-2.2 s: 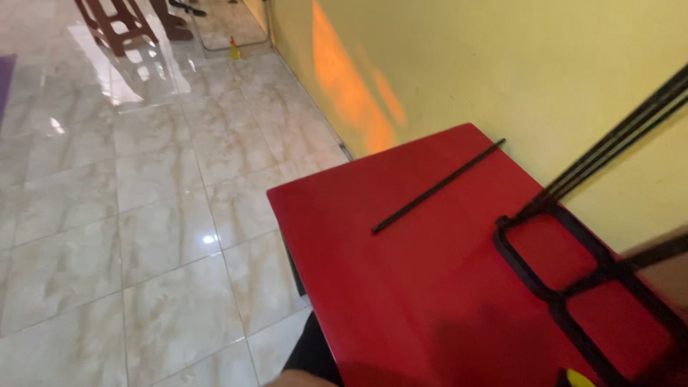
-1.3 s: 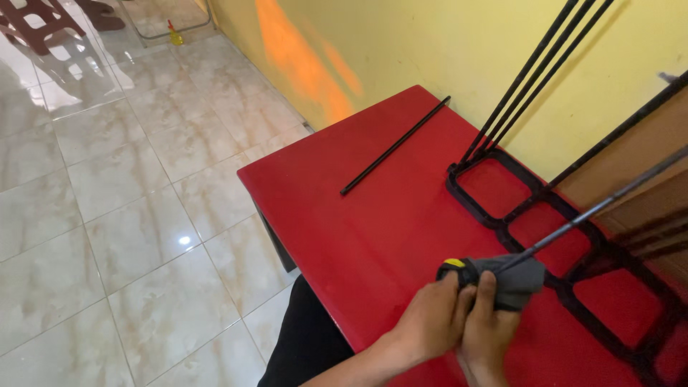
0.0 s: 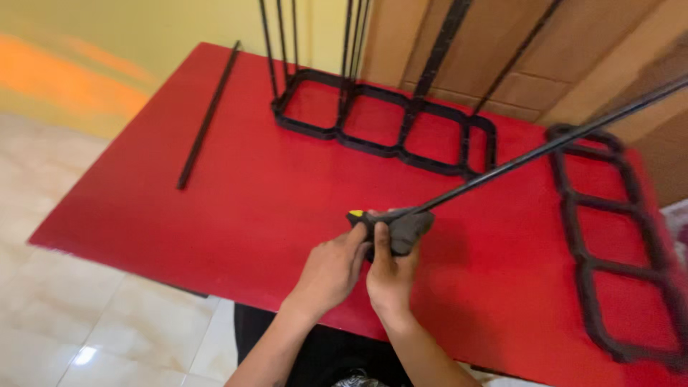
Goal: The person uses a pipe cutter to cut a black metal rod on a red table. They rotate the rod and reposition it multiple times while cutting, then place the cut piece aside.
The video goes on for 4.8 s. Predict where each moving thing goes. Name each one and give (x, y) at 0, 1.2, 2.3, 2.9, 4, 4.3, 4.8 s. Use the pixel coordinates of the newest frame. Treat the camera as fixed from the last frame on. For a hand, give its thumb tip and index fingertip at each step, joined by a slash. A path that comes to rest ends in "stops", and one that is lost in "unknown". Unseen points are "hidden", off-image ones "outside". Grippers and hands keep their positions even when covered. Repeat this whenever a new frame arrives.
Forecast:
black metal rod: (505, 169) (485, 163) (367, 208) (339, 207) (307, 160) (314, 218) (346, 139)
gray and yellow cloth: (391, 229) (399, 213) (426, 189) (384, 184) (309, 173) (385, 124) (383, 119)
left hand: (367, 246)/(363, 233) (384, 220)/(377, 227) (267, 249)/(248, 267) (274, 244)/(262, 258) (267, 233)/(271, 246) (251, 272)/(260, 276) (300, 171)/(293, 183)
right hand: (385, 222)/(390, 211) (405, 203)/(404, 200) (450, 171)/(432, 169) (394, 162)/(378, 164) (308, 142)/(305, 141) (399, 87)/(392, 84) (403, 91)/(396, 94)

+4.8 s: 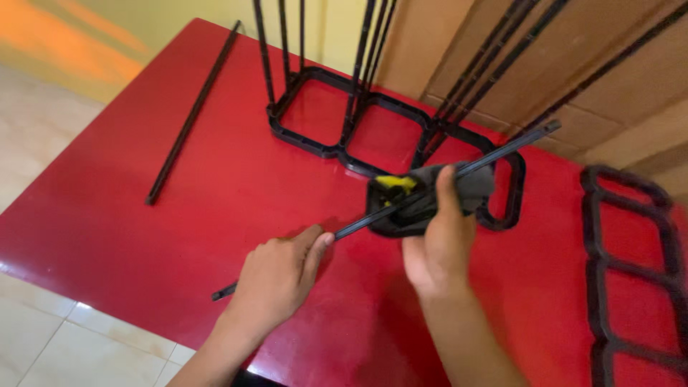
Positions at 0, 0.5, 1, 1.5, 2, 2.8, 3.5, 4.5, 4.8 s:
black metal rod: (382, 214) (372, 249) (351, 261) (321, 296) (361, 258) (361, 275) (457, 233) (435, 215) (436, 204)
gray and yellow cloth: (426, 199) (389, 243) (393, 245) (421, 242) (363, 255) (486, 229) (559, 238) (532, 228) (468, 213)
left hand: (324, 241)/(314, 250) (328, 267)/(319, 273) (304, 275)/(298, 275) (286, 314)/(280, 310) (313, 309)/(317, 274) (335, 296)/(320, 295) (425, 241)/(422, 229) (400, 218)/(420, 203) (392, 214)/(410, 195)
right hand: (454, 174)/(445, 176) (413, 226)/(410, 224) (426, 219)/(407, 224) (449, 216)/(429, 223) (389, 253)/(382, 233) (477, 235)/(507, 219) (548, 243)/(583, 230) (526, 233)/(547, 221) (463, 219)/(479, 203)

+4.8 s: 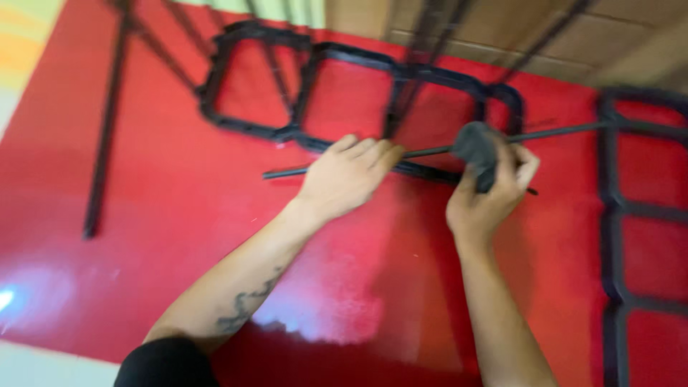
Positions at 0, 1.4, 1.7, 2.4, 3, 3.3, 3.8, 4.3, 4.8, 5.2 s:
black metal rod: (435, 151) (365, 172) (443, 169) (343, 178) (371, 166) (413, 212) (407, 232) (343, 219) (330, 204) (381, 237)
gray and yellow cloth: (478, 154) (649, 96) (429, 194) outside outside (549, 186) (410, 254) (425, 227) (456, 222) (453, 256)
left hand: (379, 173)/(400, 146) (365, 181)/(344, 179) (427, 191)/(407, 178) (356, 180)/(352, 167) (366, 171)/(373, 164) (394, 227)/(395, 217) (366, 236)/(378, 211) (359, 246)/(344, 220) (345, 240)/(348, 211) (385, 254)/(380, 229)
right hand: (472, 163)/(492, 139) (644, 102)/(654, 64) (490, 168)/(500, 161) outside outside (515, 194)/(529, 187) (417, 244)/(420, 233) (435, 219)/(428, 201) (470, 225)/(451, 205) (433, 245)/(416, 232)

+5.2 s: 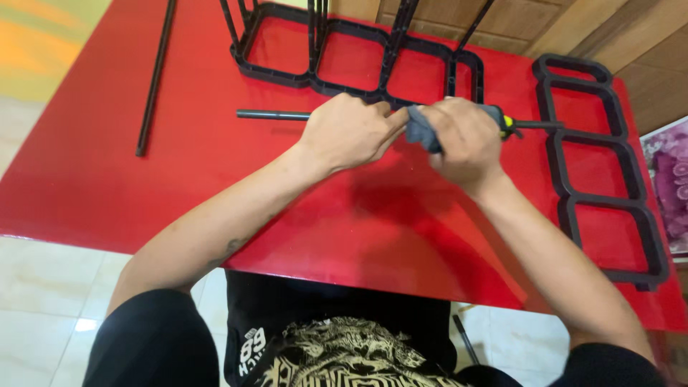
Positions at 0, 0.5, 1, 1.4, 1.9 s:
black metal rod: (398, 120) (384, 149) (395, 166) (379, 166) (372, 176)
gray and yellow cloth: (451, 126) (435, 151) (422, 170) (416, 164) (418, 173)
left hand: (404, 127)/(397, 113) (377, 159)/(372, 148) (371, 178)/(376, 166) (368, 175)/(364, 169) (362, 192)/(354, 186)
right hand: (434, 128)/(425, 108) (409, 161)/(398, 145) (402, 179)/(393, 170) (404, 172)/(392, 159) (407, 189)/(398, 174)

